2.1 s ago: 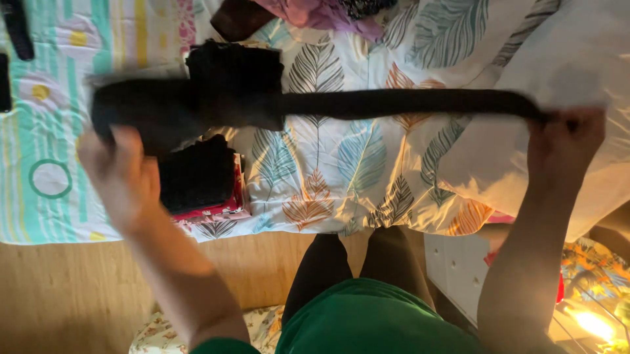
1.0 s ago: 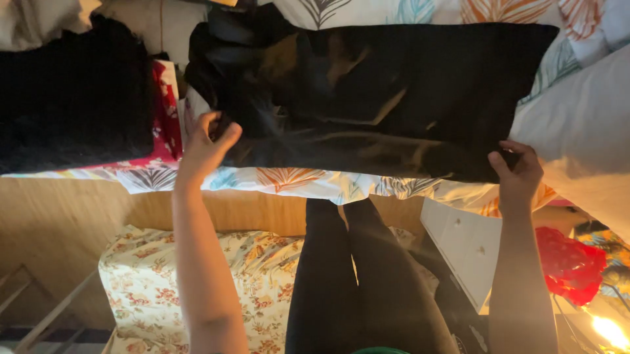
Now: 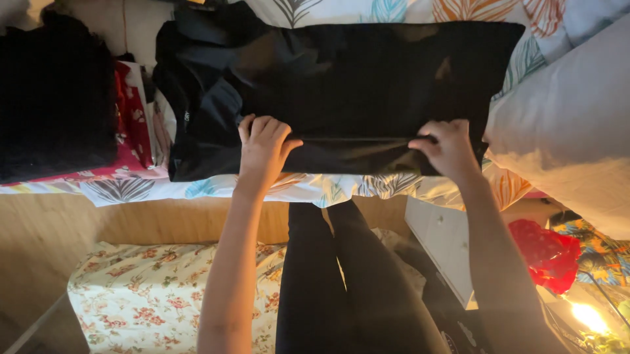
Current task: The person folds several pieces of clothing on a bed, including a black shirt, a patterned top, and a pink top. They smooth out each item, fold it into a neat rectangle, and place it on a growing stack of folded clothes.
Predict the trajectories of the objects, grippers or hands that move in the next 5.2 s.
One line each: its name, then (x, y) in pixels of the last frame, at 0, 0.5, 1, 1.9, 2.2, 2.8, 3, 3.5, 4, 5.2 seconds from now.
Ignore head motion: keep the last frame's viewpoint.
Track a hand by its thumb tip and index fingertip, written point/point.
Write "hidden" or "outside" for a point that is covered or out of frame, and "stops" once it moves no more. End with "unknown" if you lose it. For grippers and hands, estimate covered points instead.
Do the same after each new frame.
black T-shirt: (333, 96) (332, 96) (327, 94) (302, 103) (304, 104) (303, 108) (287, 111) (290, 114) (293, 110) (326, 130)
left hand: (301, 142)/(288, 133) (259, 135)/(222, 119) (209, 137)/(172, 130) (202, 104)/(195, 96) (212, 80)/(207, 99) (198, 167)/(183, 169) (186, 164)/(152, 155) (179, 155)/(171, 152) (157, 175)/(143, 170) (220, 179)/(226, 169)
right hand: (411, 147)/(423, 136) (437, 150)/(459, 129) (296, 166)/(284, 140) (234, 142)/(245, 120) (249, 137)/(258, 131) (243, 179)/(228, 167) (232, 175)/(224, 159) (226, 156)/(226, 152) (226, 149)/(230, 138) (411, 191)/(418, 192)

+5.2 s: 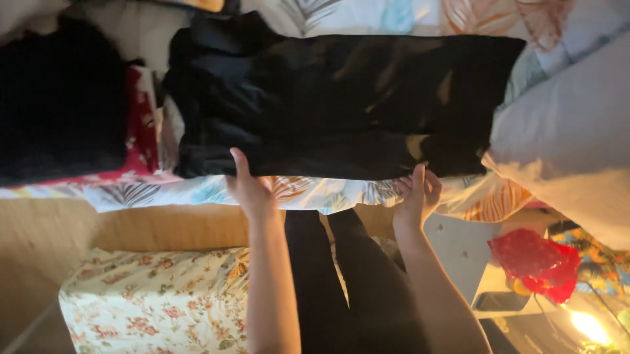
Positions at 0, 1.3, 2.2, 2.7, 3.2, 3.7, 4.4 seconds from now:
black T-shirt: (337, 104) (338, 119) (333, 106) (330, 107) (325, 132) (321, 138) (319, 136)
left hand: (230, 152)/(235, 144) (283, 153)/(252, 143) (232, 26)/(191, 29) (204, 39)/(188, 21) (186, 100)/(181, 87) (186, 144)/(189, 131) (197, 126)/(156, 117)
right hand: (422, 168)/(428, 172) (389, 157)/(405, 148) (315, 67)/(326, 30) (392, 84)/(412, 52) (432, 124)/(431, 113) (424, 145)/(444, 127) (247, 138)/(244, 96)

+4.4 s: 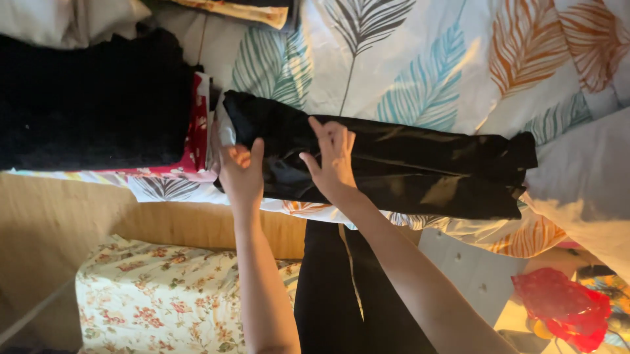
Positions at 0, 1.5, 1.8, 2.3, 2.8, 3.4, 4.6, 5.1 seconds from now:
black T-shirt: (374, 165) (376, 163) (376, 168) (375, 171) (374, 167) (373, 169) (398, 175) (407, 179)
left hand: (259, 142)/(221, 129) (255, 123)/(234, 117) (247, 143)/(255, 128) (271, 173)/(268, 139) (251, 109)/(244, 120) (251, 119)/(240, 126) (497, 214)/(499, 179) (519, 236)/(548, 206)
right hand: (302, 158)/(309, 120) (331, 157)/(310, 141) (313, 163)/(303, 150) (315, 133)/(319, 129) (311, 137)/(321, 125) (322, 147)/(328, 132) (527, 169)/(542, 150) (557, 175)/(570, 168)

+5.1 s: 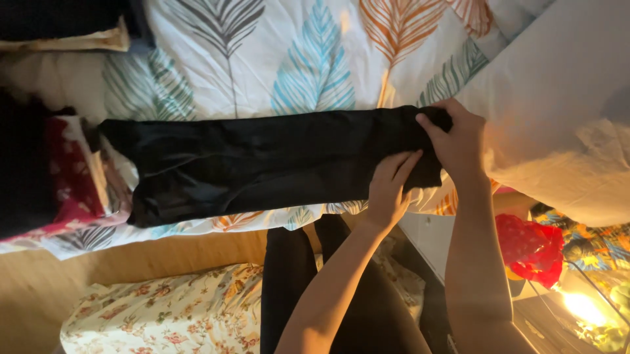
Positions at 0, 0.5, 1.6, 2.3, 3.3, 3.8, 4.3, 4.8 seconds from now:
black T-shirt: (285, 160) (190, 165) (188, 147) (217, 134) (257, 96) (263, 91) (226, 12) (247, 69)
left hand: (409, 187)/(417, 152) (240, 207)/(214, 198) (235, 116)/(204, 92) (217, 86)/(214, 45) (234, 196)/(226, 175) (232, 86)/(207, 82) (155, 23)/(162, 16) (213, 105)/(192, 106)
right hand: (420, 118)/(429, 109) (184, 134)/(180, 119) (268, 169)/(292, 137) (284, 140)/(299, 111) (291, 190)/(294, 174) (291, 101)/(313, 92) (300, 46)/(310, 20) (298, 107)/(306, 112)

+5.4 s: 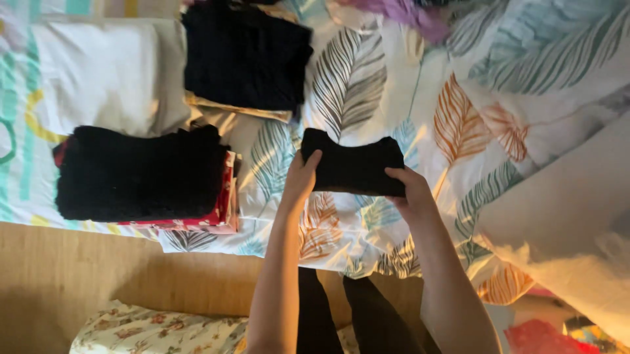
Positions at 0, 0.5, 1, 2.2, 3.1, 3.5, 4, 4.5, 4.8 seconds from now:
black T-shirt: (352, 167) (237, 48) (230, 56) (254, 56) (250, 50) stops
black-and-white patterned garment: hidden outside outside outside outside outside (386, 91) outside outside
left hand: (319, 151)/(314, 150) (188, 51)/(154, 42) (229, 39)/(219, 12) (255, 33)/(234, 3) (448, 14)/(432, 6) (421, 31)/(417, 41) (402, 193)/(392, 179) outside outside
right hand: (392, 168)/(389, 167) (288, 72)/(306, 59) (241, 55)/(243, 23) (284, 45)/(291, 13) (438, 49)/(472, 37) (419, 85)/(450, 64) (401, 190)/(414, 153) outside unknown

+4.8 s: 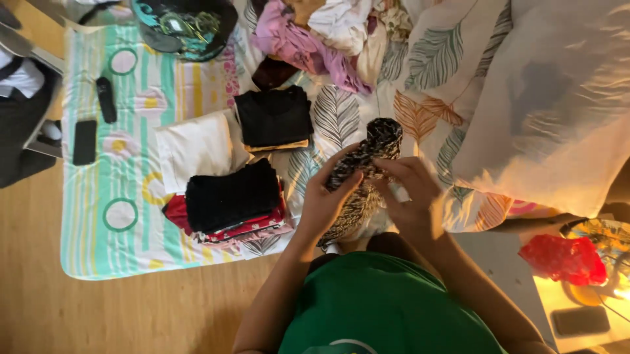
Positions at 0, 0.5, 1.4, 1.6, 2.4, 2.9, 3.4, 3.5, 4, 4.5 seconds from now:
black-and-white patterned garment: (362, 177) (375, 169) (386, 138) (379, 139) (401, 151) (381, 145) (403, 167) (396, 166) (379, 165) (353, 164)
left hand: (360, 177)/(355, 151) (386, 181)/(372, 154) (390, 161)/(380, 141) (417, 160)/(406, 137) (409, 156)/(381, 129) (375, 161)/(361, 134) (435, 154)/(416, 120) (436, 151)/(417, 117) (436, 161)/(431, 140) (349, 167)/(333, 149)
right hand: (372, 182)/(381, 161) (394, 180)/(399, 145) (448, 137)/(464, 124) (420, 151)/(432, 139) (443, 147)/(454, 93) (430, 139)/(429, 121) (423, 153)/(435, 132) (426, 155)/(429, 137) (416, 169)/(417, 156) (431, 161)/(429, 150)

